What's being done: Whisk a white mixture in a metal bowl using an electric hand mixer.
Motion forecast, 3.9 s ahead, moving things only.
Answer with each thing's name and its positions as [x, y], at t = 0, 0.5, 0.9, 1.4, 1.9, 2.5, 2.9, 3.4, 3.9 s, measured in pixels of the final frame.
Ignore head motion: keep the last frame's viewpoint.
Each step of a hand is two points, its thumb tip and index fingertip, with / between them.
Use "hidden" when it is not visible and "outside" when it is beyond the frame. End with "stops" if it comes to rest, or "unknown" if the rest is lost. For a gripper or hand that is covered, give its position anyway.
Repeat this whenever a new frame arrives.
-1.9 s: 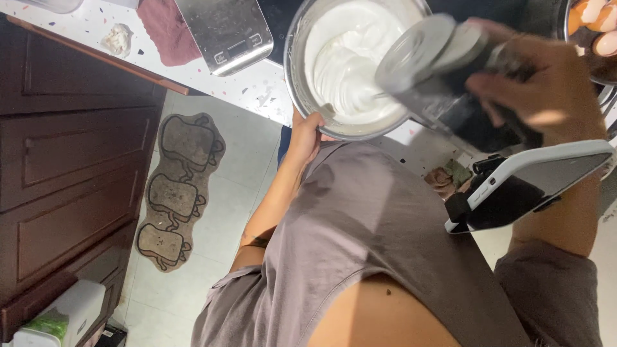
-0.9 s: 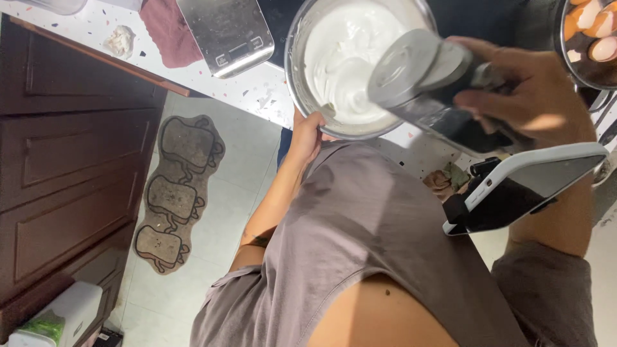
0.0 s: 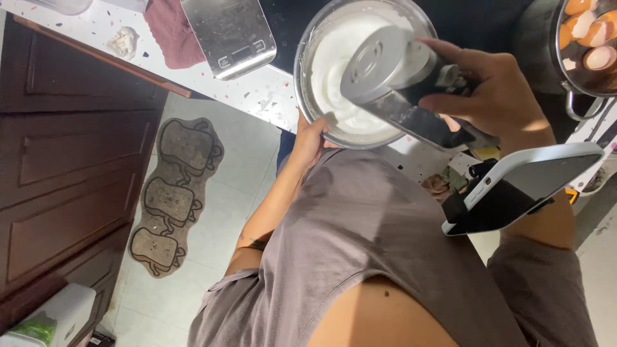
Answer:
metal mixing bowl: [365, 71] [365, 72] [364, 72] [369, 73] [326, 93] [316, 90] stops
black and silver electric hand mixer: [413, 87] [423, 71] [443, 87] [430, 93] [350, 88] [343, 70] [363, 60] [375, 63] [379, 77]
left hand: [325, 129]/[317, 96] [323, 129]/[315, 96] [324, 126]/[315, 91] [327, 127]/[314, 92] [298, 155]/[292, 129] [292, 153]/[285, 126] [293, 151]/[282, 125] stops
right hand: [428, 116]/[422, 40] [429, 77]/[435, 15] [446, 91]/[447, 31] [434, 111]/[420, 47] [381, 119]/[351, 60] [372, 84]/[353, 46] [381, 65]/[355, 18] [394, 71]/[394, 49] [408, 84]/[372, 34]

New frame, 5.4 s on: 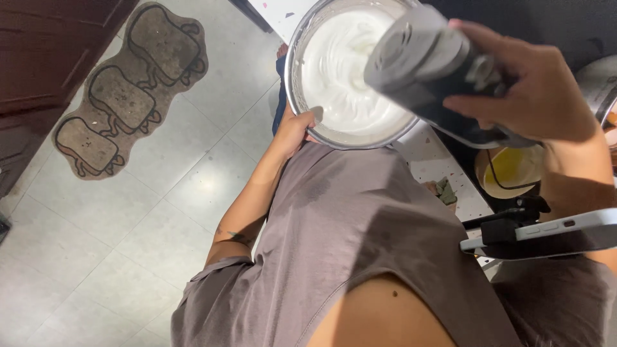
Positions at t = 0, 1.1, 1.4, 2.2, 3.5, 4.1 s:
metal mixing bowl: [357, 71] [363, 72] [365, 71] [360, 47] [381, 83] [375, 106]
black and silver electric hand mixer: [442, 77] [443, 84] [398, 102] [453, 42] [413, 161] [396, 192]
left hand: [309, 124]/[301, 82] [311, 122]/[304, 79] [313, 122]/[304, 79] [294, 94]/[295, 43] [313, 81]/[341, 48] [312, 91]/[343, 62]
right hand: [458, 111]/[455, 23] [458, 112]/[454, 38] [428, 149]/[401, 86] [476, 62]/outside [407, 176]/[458, 153] [392, 204]/[437, 194]

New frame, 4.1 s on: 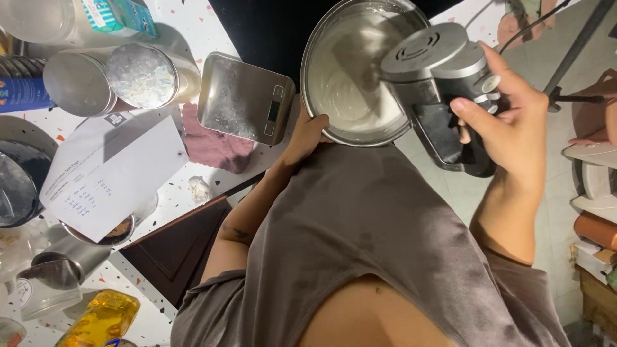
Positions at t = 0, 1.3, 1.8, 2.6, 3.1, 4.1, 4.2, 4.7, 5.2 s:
metal mixing bowl: [367, 71] [376, 78] [376, 81] stops
black and silver electric hand mixer: [443, 94] [416, 116] [418, 112] [454, 121] [449, 124] [435, 126] [449, 120] [445, 116] [445, 133]
right hand: [456, 105]/[475, 48] [432, 143]/[450, 87] [433, 139]/[457, 82] [473, 131]/[493, 86] [469, 136]/[488, 88] [454, 144]/[460, 96] [472, 130]/[490, 83] [462, 132]/[478, 89] [463, 154]/[484, 112]

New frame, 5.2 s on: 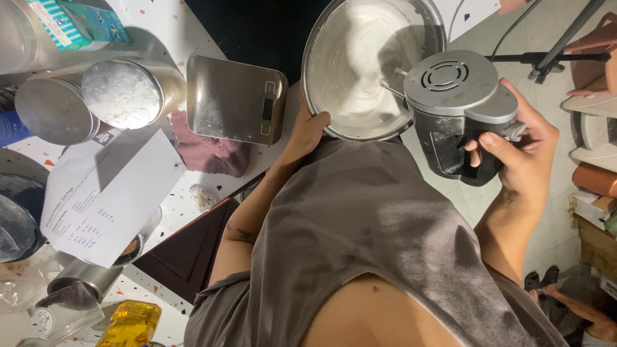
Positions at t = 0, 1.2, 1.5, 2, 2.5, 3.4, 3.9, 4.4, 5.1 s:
metal mixing bowl: [373, 67] [377, 65] [371, 66] [371, 64] [365, 69] [353, 49] [356, 47] stops
black and silver electric hand mixer: [460, 114] [466, 102] [466, 103] [468, 100] [463, 97] [456, 89] [434, 111] [419, 99] [451, 100]
left hand: [324, 121]/[315, 73] [323, 115]/[313, 62] [312, 72]/[278, 29] [313, 84]/[303, 52] [307, 102]/[282, 81] [336, 117]/[321, 92] [322, 112]/[306, 74] [323, 114]/[307, 69] [322, 112]/[305, 75]
right hand: [483, 135]/[501, 84] [487, 120]/[500, 78] [490, 117]/[500, 80] [496, 110]/[501, 75] [492, 102]/[497, 72] [484, 92]/[488, 60] [458, 124]/[466, 76] [446, 120]/[458, 66] [479, 112]/[495, 60]

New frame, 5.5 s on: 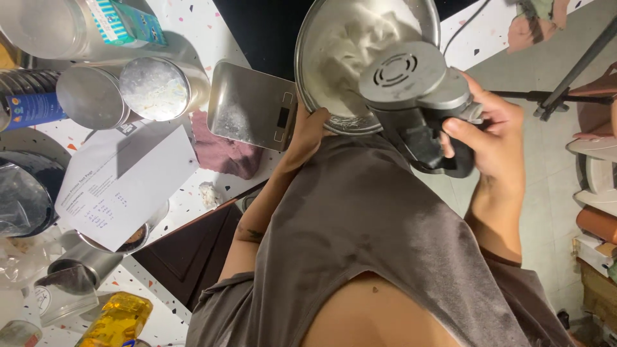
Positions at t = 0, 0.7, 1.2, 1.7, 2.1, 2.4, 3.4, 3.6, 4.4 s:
metal mixing bowl: [366, 60] [362, 61] [351, 54] [348, 62] [355, 61] [446, 53] stops
black and silver electric hand mixer: [419, 106] [447, 108] [438, 105] [437, 106] [442, 103] [445, 100] [484, 85] [484, 80] [496, 84]
left hand: [326, 117]/[317, 82] [322, 120]/[306, 81] [309, 108]/[291, 65] [277, 66]/[254, 43] [291, 96]/[283, 82] [367, 131]/[368, 136] [495, 146]/[450, 98] [506, 140]/[452, 89] [497, 156]/[451, 100]
right hand: [445, 125]/[453, 73] [475, 122]/[488, 74] [462, 130]/[474, 82] [461, 123]/[469, 76] [466, 122]/[478, 71] [472, 120]/[477, 66] [522, 99]/[519, 38] [522, 91]/[524, 33] [523, 93]/[542, 40]

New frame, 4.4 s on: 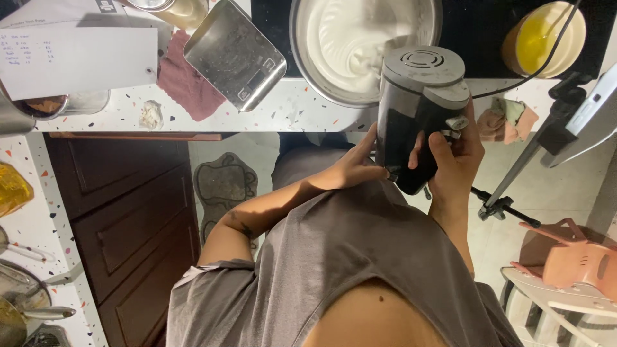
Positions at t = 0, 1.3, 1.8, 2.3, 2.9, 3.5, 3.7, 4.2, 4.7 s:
metal mixing bowl: [365, 32] [365, 32] [365, 32] [365, 32] [365, 32] [377, 50] [373, 73] [345, 83] [344, 85]
black and silver electric hand mixer: [420, 116] [421, 122] [426, 124] [427, 125] [424, 128] [429, 128] [415, 119] [410, 116] [417, 118]
left hand: [394, 179]/[385, 116] [387, 182]/[381, 122] [389, 185]/[385, 124] [388, 184]/[385, 124] [382, 116]/[371, 99] [330, 104]/[319, 80] [326, 127]/[317, 104] [310, 144]/[308, 120] [311, 148]/[307, 122]
right hand: [435, 133]/[466, 96] [436, 134]/[464, 99] [439, 142]/[469, 108] [440, 144]/[474, 109] [423, 148]/[468, 110] [430, 148]/[473, 109] [416, 144]/[456, 96] [422, 149]/[446, 90] [430, 147]/[452, 87]

